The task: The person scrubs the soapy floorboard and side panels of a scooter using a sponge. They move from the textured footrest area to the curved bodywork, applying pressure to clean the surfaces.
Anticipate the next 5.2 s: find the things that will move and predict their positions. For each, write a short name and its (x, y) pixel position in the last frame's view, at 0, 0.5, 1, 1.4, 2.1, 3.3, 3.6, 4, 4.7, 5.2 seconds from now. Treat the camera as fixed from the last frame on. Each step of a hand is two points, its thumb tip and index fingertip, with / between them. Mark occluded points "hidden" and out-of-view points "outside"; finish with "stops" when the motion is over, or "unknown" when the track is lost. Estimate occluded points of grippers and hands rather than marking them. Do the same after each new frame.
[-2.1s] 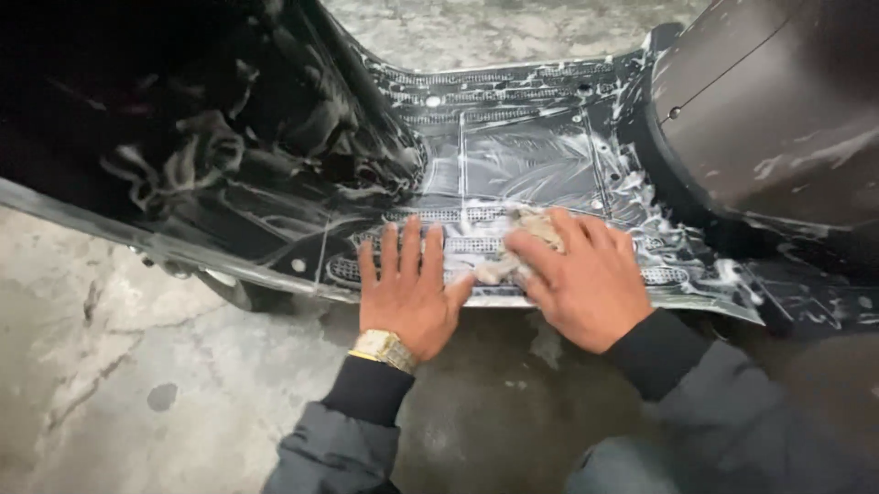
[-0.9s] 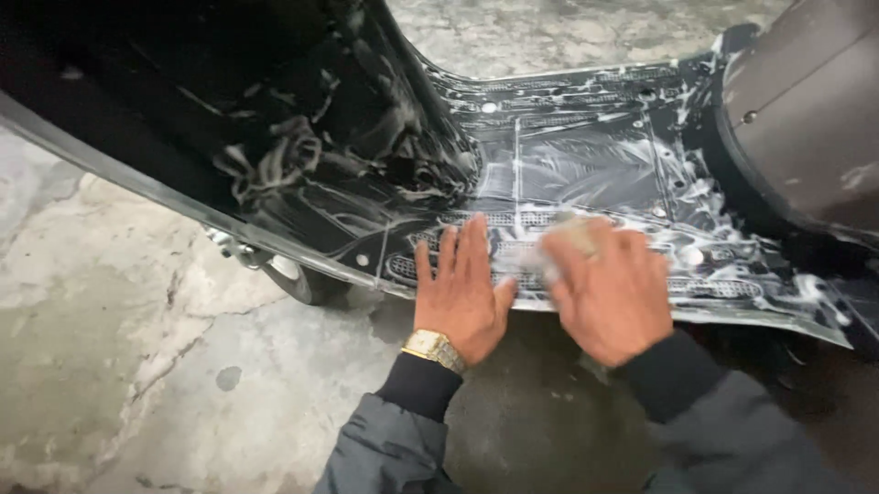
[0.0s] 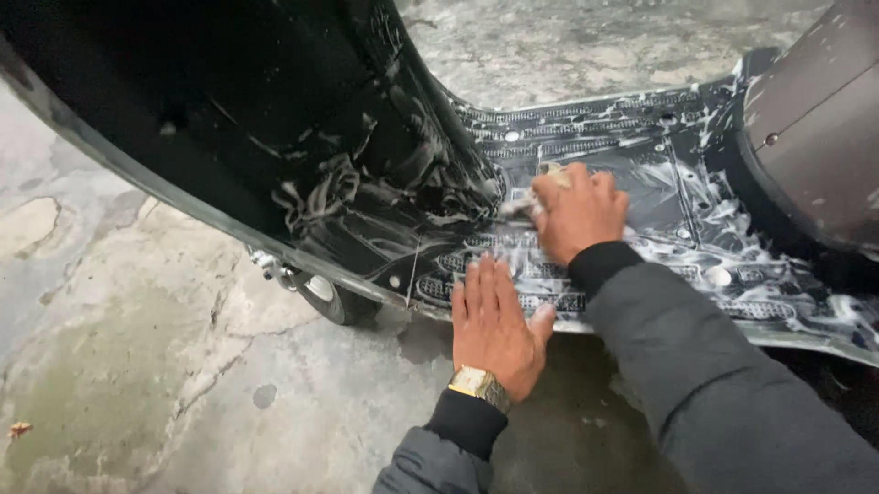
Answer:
tan soapy sponge: (547, 192) (604, 212) (673, 283) (710, 271) (766, 262) hidden hidden hidden hidden hidden
left hand: (554, 312)/(501, 264) (548, 310)/(506, 262) (548, 311)/(508, 267) (549, 314)/(507, 269) (524, 308)/(505, 272) (535, 301)/(506, 250) outside unknown
right hand: (526, 220)/(521, 200) (603, 235)/(601, 209) (682, 308)/(664, 273) (667, 305)/(685, 256) (729, 295)/(734, 257) outside unknown

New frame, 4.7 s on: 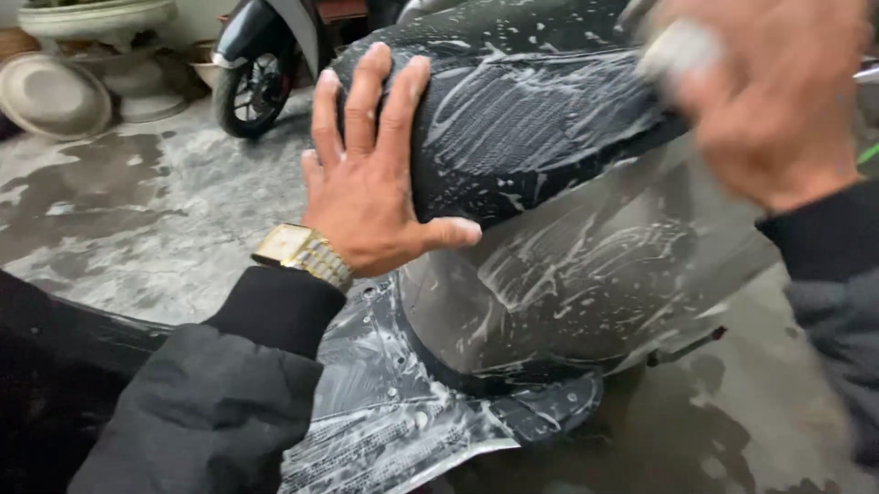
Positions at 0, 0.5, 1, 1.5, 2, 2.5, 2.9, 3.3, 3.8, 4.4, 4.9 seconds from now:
tan soapy sponge: (687, 44) (551, 119) (389, 87) (292, 175) (338, 50) (531, 68) (559, 83) outside (788, 49) (765, 157) (702, 265)
left hand: (481, 241)/(420, 69) (475, 201)/(400, 64) (425, 179)/(304, 71) (331, 146)/(351, 173) (375, 54)/(351, 29) (563, 114)/outside (505, 78)/(461, 3) (530, 187)/(486, 28) (544, 184)/(483, 41) (539, 188)/(479, 45) (539, 228)/(512, 93)
right hand: (675, 61)/(667, 57) (550, 145)/(528, 110) (371, 172)/(329, 116) (502, 202)/(504, 14) (484, 210)/outside (508, 186)/outside (535, 109)/outside (781, 5)/outside (724, 95)/(777, 23) (749, 204)/(754, 148) (698, 289)/(713, 263)

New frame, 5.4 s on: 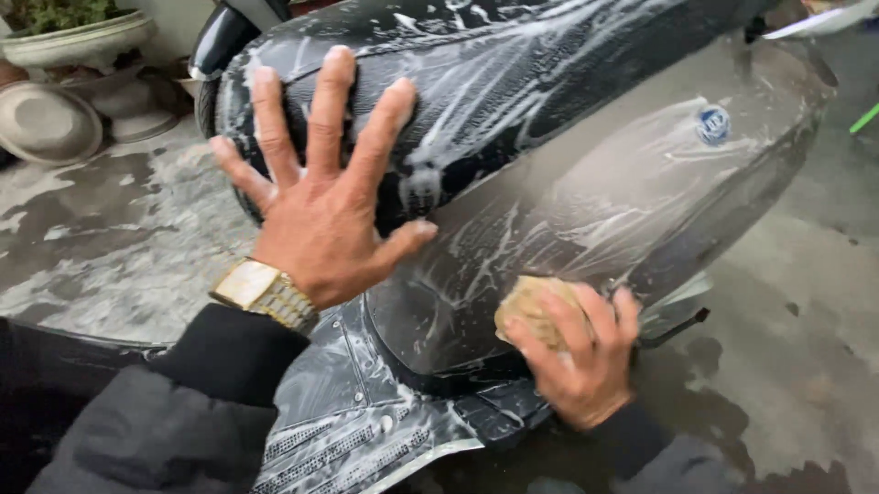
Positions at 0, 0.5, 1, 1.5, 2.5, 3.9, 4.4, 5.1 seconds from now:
tan soapy sponge: (538, 313) (427, 333) (398, 310) (504, 331) (661, 27) (265, 244) (397, 108) (336, 179)
left hand: (431, 232)/(408, 96) (435, 225)/(405, 106) (440, 225)/(399, 101) (436, 250)/(398, 106) (436, 232)/(366, 88) (242, 238)/(238, 250) (463, 203)/(408, 79) (385, 229)/(382, 203)
right hand: (516, 334)/(501, 330) (438, 364)/(412, 352) (387, 342)/(368, 321) (509, 364)/(484, 346) (648, 71)/(639, 37) unknown

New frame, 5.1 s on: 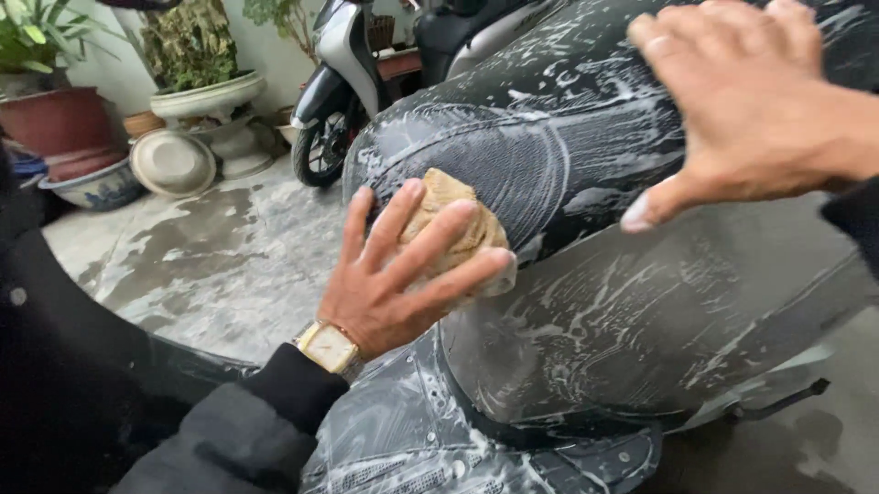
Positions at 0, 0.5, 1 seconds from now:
tan soapy sponge: (453, 231) (536, 163) (719, 83)
left hand: (489, 277)/(499, 255) (539, 164)/(486, 8) (557, 189)/(501, 85)
right hand: (624, 234)/(637, 24) (505, 273)/(496, 47) (687, 130)/(755, 19)

